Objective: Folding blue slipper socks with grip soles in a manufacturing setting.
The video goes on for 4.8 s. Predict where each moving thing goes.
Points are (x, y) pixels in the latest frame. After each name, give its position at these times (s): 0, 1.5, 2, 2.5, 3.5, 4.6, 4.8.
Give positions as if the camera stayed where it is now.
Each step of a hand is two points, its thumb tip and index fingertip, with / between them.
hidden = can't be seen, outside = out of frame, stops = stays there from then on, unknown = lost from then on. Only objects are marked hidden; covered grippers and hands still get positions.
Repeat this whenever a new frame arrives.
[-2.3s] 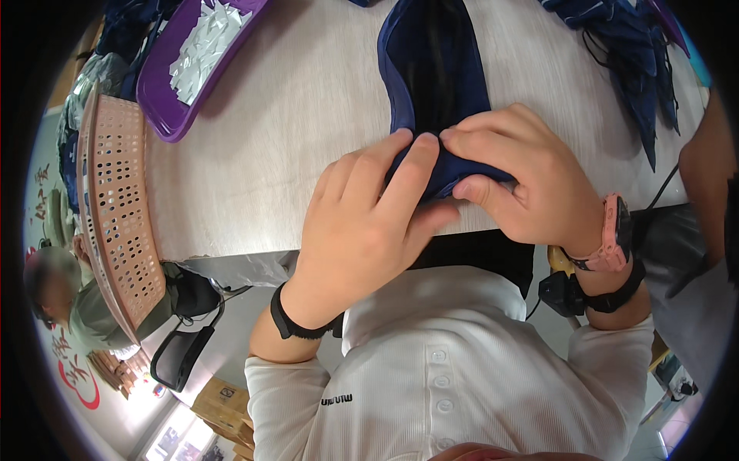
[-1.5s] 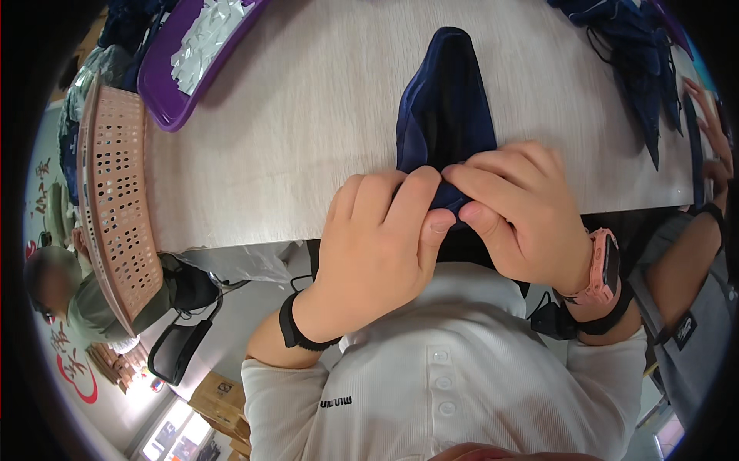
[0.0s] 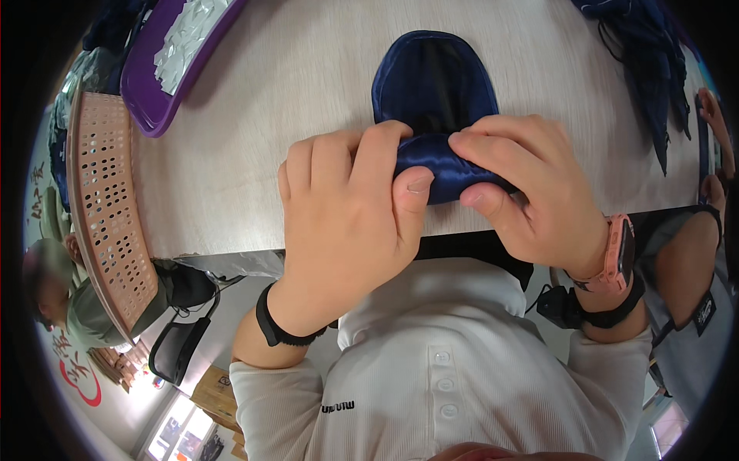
navy blue satin slipper sock: (436, 133) (449, 144) (453, 142) (456, 138) (452, 157) (408, 191) (404, 218)
left hand: (416, 172)/(404, 136) (445, 186)/(435, 139) (419, 200)/(437, 149) (429, 187)/(436, 118) (423, 189)/(433, 137) (427, 252)/(412, 113) (420, 342)/(408, 133)
right hand: (465, 202)/(463, 144) (473, 176)/(457, 130) (476, 159)/(457, 135) (474, 169)/(460, 121) (479, 179)/(456, 145) (415, 219)/(399, 152) (435, 177)/(414, 147)

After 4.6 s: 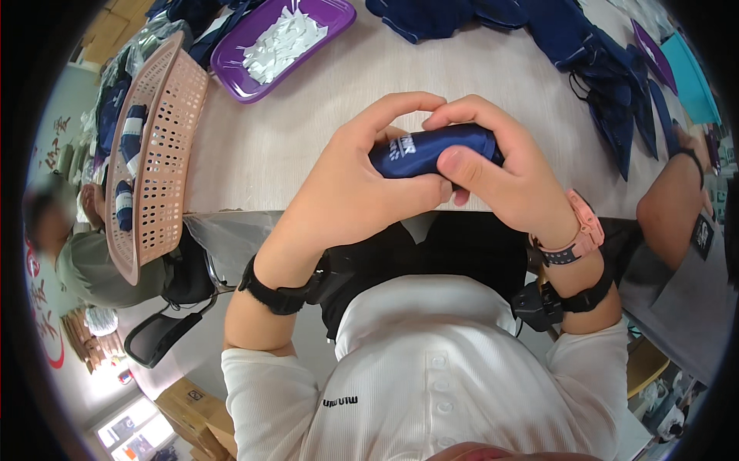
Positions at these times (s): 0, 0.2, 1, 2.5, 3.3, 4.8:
navy blue satin slipper sock: (434, 152) (432, 164) (434, 193) (450, 158) (485, 189) (476, 205)
left hand: (443, 187)/(439, 116) (441, 224)/(436, 125) (398, 242)/(411, 167) (471, 174)/(459, 136) (509, 197)/(507, 165) (451, 235)/(460, 210)
right hand: (439, 160)/(431, 133) (450, 140)/(438, 134) (468, 158)/(448, 154) (468, 161)/(458, 138) (491, 221)/(502, 198) (468, 249)/(469, 236)

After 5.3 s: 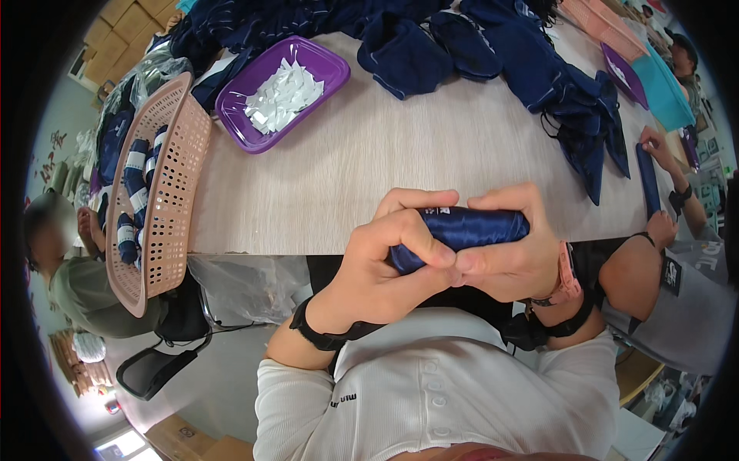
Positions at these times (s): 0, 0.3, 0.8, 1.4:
navy blue satin slipper sock: (458, 233) (445, 244) (419, 251) (271, 249)
left hand: (450, 277)/(439, 267) (446, 277)/(445, 197) (425, 285)/(434, 230) (274, 279)/(252, 239)
right hand: (451, 278)/(454, 265) (446, 277)/(456, 239) (419, 292)/(423, 248) (418, 233)/(397, 227)

